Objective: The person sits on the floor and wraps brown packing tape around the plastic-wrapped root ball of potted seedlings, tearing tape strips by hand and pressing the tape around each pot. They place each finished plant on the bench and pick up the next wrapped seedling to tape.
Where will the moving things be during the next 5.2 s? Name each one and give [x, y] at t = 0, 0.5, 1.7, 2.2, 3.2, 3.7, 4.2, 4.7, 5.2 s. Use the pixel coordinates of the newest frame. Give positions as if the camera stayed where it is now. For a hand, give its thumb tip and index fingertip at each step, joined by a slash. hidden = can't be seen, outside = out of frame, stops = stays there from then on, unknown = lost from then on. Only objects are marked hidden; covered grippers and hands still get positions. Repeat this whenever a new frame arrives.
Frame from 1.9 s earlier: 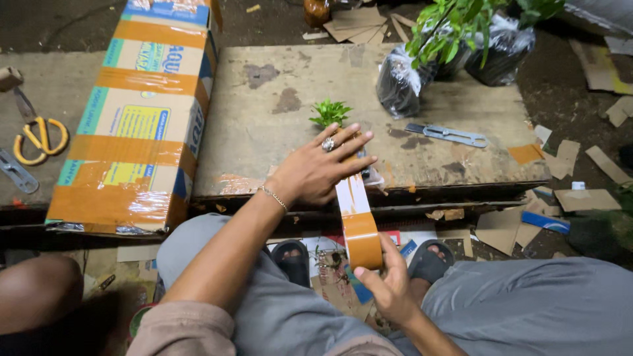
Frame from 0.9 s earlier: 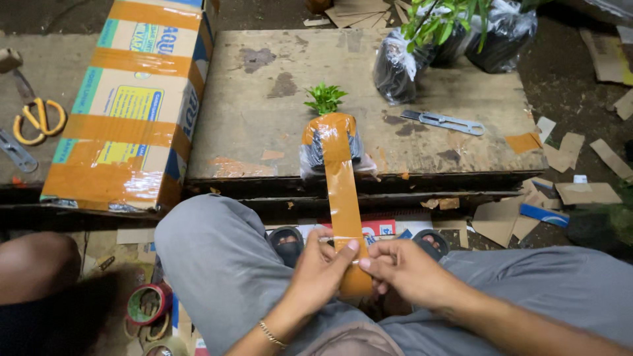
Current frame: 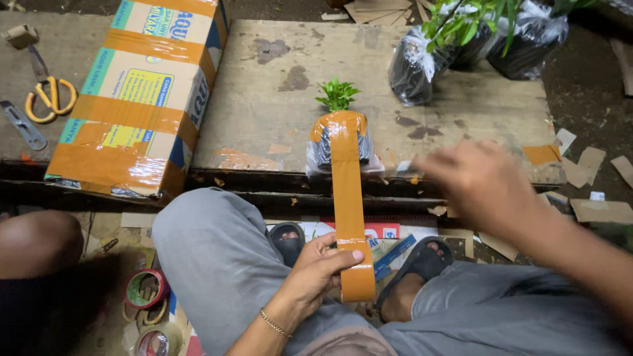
roll of brown packing tape: [356, 277] [356, 276] [338, 290] [255, 189] [200, 187] [233, 183] [353, 142] [363, 185] [361, 199]
small bushy seedling with taped root ball: [340, 139] [340, 139] [340, 139] [336, 144] [281, 140] [281, 127] stops
silver-blue utility knife: [408, 166] [365, 227] [460, 126] [478, 140] [478, 140] [478, 140] [460, 119] [436, 136] [346, 97]
left hand: [358, 254]/[362, 240] [358, 247]/[363, 238] [350, 289]/[360, 274] [237, 191]/[253, 155] [160, 184]/[171, 148] [217, 178]/[219, 143] [355, 162]/[352, 119] [366, 173]/[366, 158] [362, 195]/[365, 174]
right hand: [445, 189]/[420, 165] [400, 242]/[378, 212] [466, 144]/[474, 139] [324, 139]/[340, 131] [278, 138]/[303, 129] [264, 120]/[291, 114] [444, 154]/[446, 131] [447, 160]/[440, 144] [352, 140]/[347, 102]

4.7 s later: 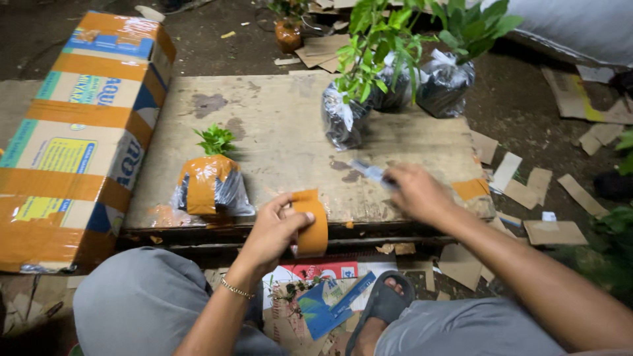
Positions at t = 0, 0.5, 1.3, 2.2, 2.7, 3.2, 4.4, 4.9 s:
roll of brown packing tape: [310, 227] [307, 242] [312, 235] [305, 237] [310, 230] [275, 248] [308, 239] [307, 245]
silver-blue utility knife: [376, 174] [284, 143] stops
broad-leaved seedling in plastic wrap: [445, 87] [445, 87] [445, 87] [452, 128] [412, 164] [316, 180] [321, 184] [316, 184]
left hand: [309, 216]/[312, 200] [307, 239]/[312, 216] [306, 222]/[313, 209] [295, 231]/[302, 212] [297, 229]/[298, 211] [257, 251]/[264, 226] [299, 240]/[306, 219] [301, 243]/[309, 221]
right hand: [395, 195]/[387, 179] [300, 182]/[292, 146] [430, 110]/[470, 94] [435, 120]/[502, 108] [407, 159]/[415, 150] [307, 203]/[338, 153] [329, 223]/[359, 154] [324, 219]/[354, 144]

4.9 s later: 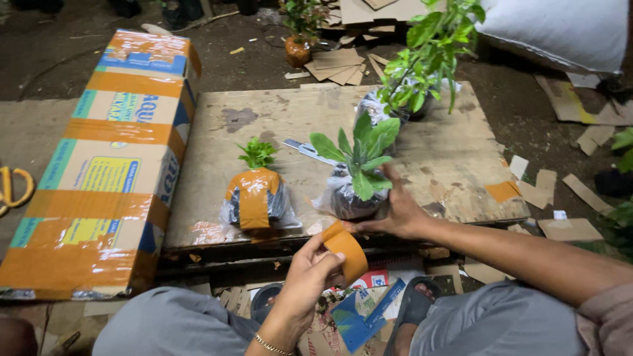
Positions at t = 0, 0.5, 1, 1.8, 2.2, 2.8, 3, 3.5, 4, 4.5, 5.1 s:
roll of brown packing tape: [346, 255] [345, 255] [345, 255] [358, 258] [377, 249] [364, 236] [349, 239] [359, 243] [348, 231] [329, 239] [330, 259]
broad-leaved seedling in plastic wrap: [355, 193] [355, 193] [354, 192] [394, 197] [496, 142] [490, 146] stops
star-leaved seedling in plastic wrap: [414, 102] [414, 102] [414, 102] [414, 102] [414, 102] [414, 102] [425, 102] [432, 124] [401, 197] [360, 190] [356, 197]
left hand: [341, 253]/[345, 230] [340, 254]/[346, 230] [341, 256]/[347, 231] [354, 259]/[357, 234] [368, 251]/[372, 227] [353, 235]/[356, 213] [338, 240]/[339, 220] [347, 246]/[350, 223] [340, 235]/[342, 207] [322, 243]/[325, 217] [321, 255]/[322, 233]
right hand: [355, 228]/[382, 153] [355, 225]/[387, 147] [355, 227]/[378, 155] [381, 221]/[420, 165] [462, 152]/[538, 133] [402, 113]/[451, 78] [397, 87]/[398, 77] [410, 111]/[441, 113] [386, 201]/[400, 185] [326, 198]/[392, 169] [353, 202]/[353, 187]

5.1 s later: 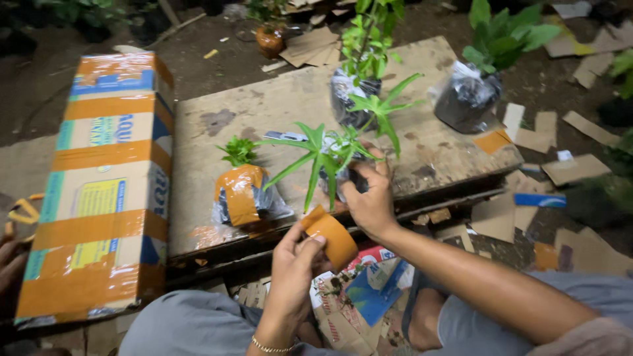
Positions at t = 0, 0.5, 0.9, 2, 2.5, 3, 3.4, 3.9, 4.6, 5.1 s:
roll of brown packing tape: [331, 240] [334, 238] [336, 236] [380, 254] [398, 222] [384, 214] [391, 210] [376, 217] [386, 198] [386, 176]
left hand: [321, 238]/[320, 217] [323, 233]/[325, 219] [325, 229]/[327, 217] [345, 233]/[352, 229] [319, 219]/[324, 221] [305, 188]/[300, 193] [306, 185]/[302, 189] [293, 184]/[292, 190] [295, 168]/[296, 173] [293, 175]/[297, 177]
right hand: [344, 181]/[341, 166] [340, 182]/[333, 167] [358, 190]/[352, 186] [399, 288]/[387, 252] [384, 218]/[412, 212] [368, 186]/[372, 199] [374, 178]/[377, 192] [353, 189]/[329, 176] [364, 166]/[339, 155] [366, 157]/[370, 139]

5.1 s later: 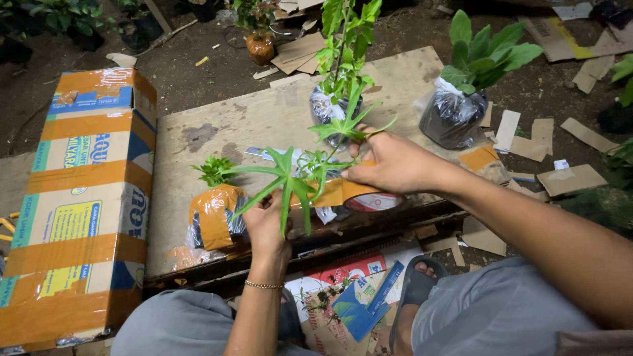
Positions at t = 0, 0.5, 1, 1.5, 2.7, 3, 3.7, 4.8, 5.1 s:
roll of brown packing tape: [371, 192] [369, 185] [368, 185] [367, 186] [349, 252] [351, 250] hidden [371, 246] [363, 247]
silver-blue utility knife: [269, 154] [269, 154] [269, 154] [269, 154] [269, 154] [269, 154] hidden [318, 231] [386, 191]
star-leaved seedling in plastic wrap: [324, 193] [324, 193] [322, 190] [324, 189] [318, 182] [317, 182] stops
left hand: [278, 189]/[282, 191] [280, 183]/[284, 185] [289, 186]/[292, 186] [302, 189]/[286, 180] [329, 185]/[317, 172] [326, 190]/[290, 165] [343, 228]/[337, 218] [354, 225]/[329, 216] [348, 221]/[329, 215]
right hand: [348, 175]/[353, 155] [350, 164]/[350, 136] [356, 177]/[358, 150] [361, 179]/[367, 172] [337, 230]/[348, 250] [344, 226]/[365, 237] [251, 146]/[248, 110] [349, 264]/[334, 241] [435, 196]/[396, 179]

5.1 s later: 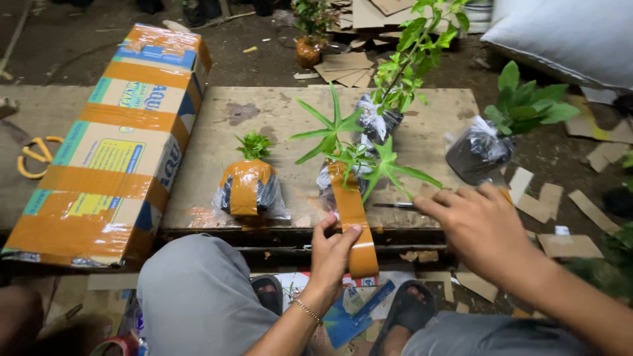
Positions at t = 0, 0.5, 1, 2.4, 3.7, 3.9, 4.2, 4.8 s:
roll of brown packing tape: [363, 257] [362, 260] [358, 258] [364, 257] [335, 280] [335, 284] [328, 284] [319, 249]
silver-blue utility knife: [404, 206] [408, 203] [411, 202] [382, 213] [434, 190] stops
left hand: [355, 228]/[337, 219] [357, 228]/[345, 221] [355, 230]/[362, 225] [365, 231]/[368, 223] [350, 263]/[357, 256] [351, 270]/[357, 263] [343, 267]/[350, 259] [325, 254]/[313, 221]
right hand: [449, 221]/[416, 197] [404, 215]/[384, 198] [433, 201]/[419, 189] [409, 233]/[394, 212] [366, 207]/[376, 153] [344, 198]/[358, 138] [340, 206]/[342, 152] [359, 200]/[374, 170]

